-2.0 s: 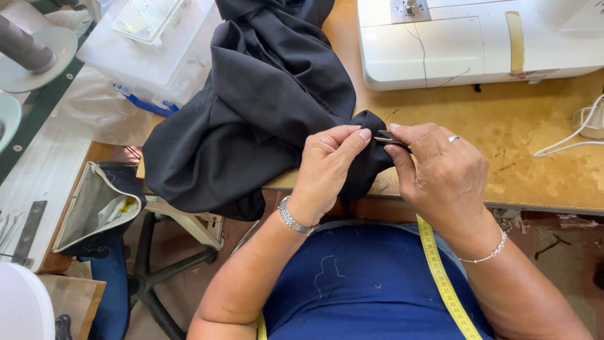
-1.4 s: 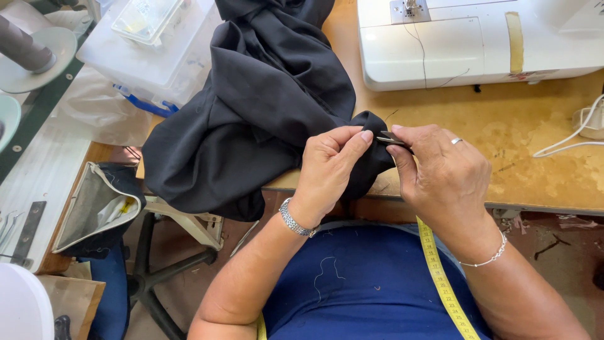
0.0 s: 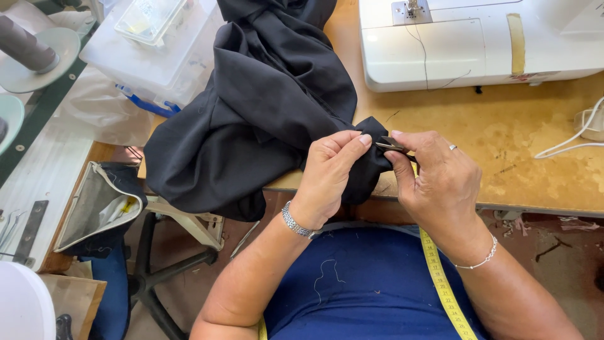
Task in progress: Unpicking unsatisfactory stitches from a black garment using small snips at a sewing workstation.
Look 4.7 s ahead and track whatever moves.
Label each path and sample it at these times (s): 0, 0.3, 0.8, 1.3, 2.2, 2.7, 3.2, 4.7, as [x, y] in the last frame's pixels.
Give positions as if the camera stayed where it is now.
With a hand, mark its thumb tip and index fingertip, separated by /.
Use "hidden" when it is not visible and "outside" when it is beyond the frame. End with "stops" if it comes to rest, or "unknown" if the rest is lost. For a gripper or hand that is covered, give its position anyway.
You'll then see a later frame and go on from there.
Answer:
small black thread snips: [395, 146] [396, 146] [398, 144] [398, 143] [398, 147] [428, 147] [434, 151] [417, 157]
left hand: [364, 137]/[373, 139] [366, 138]/[374, 140] [364, 136]/[373, 137] [366, 138]/[375, 138] [366, 141]/[375, 144] [359, 142]/[369, 141] [365, 147]/[374, 130] [374, 154]/[370, 142]
right hand: [391, 150]/[395, 137] [391, 150]/[396, 136] [393, 147]/[399, 134] [394, 148]/[400, 135] [389, 148]/[397, 134] [407, 148]/[425, 130] [410, 150]/[404, 153] [391, 166]/[405, 133]

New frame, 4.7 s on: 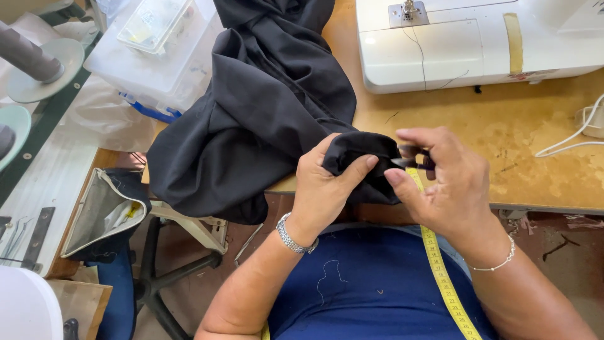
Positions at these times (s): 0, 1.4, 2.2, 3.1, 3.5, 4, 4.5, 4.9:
small black thread snips: [415, 159] [404, 143] [400, 147] [398, 184] [424, 176] [413, 166] [427, 169] [429, 169]
left hand: [373, 157]/[369, 145] [373, 159]/[381, 150] [372, 161]/[381, 152] [371, 162]/[368, 170] [368, 160]/[364, 168] [371, 156]/[371, 152] [369, 156]/[370, 152] [365, 146]/[363, 156]
right hand: [390, 168]/[403, 136] [390, 146]/[398, 138] [385, 151]/[395, 141] [395, 146]/[390, 157] [400, 143]/[403, 155] [380, 158]/[390, 153] [388, 168]/[404, 170] [395, 166]/[412, 156]

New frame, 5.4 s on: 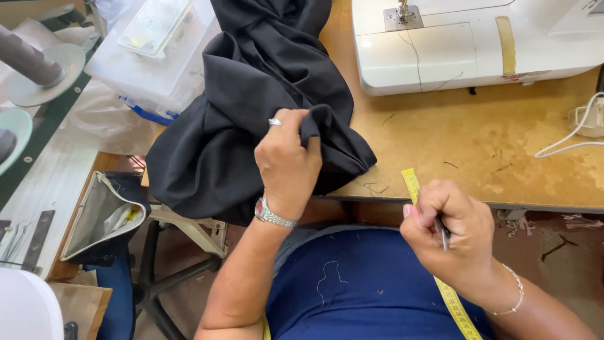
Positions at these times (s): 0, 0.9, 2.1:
small black thread snips: [441, 229] [426, 181] [419, 186]
left hand: [311, 121]/[311, 118] [384, 161]/[353, 174] [389, 177]/[377, 174]
right hand: [408, 206]/[432, 224] [405, 158]/[400, 155] [394, 156]/[389, 160]

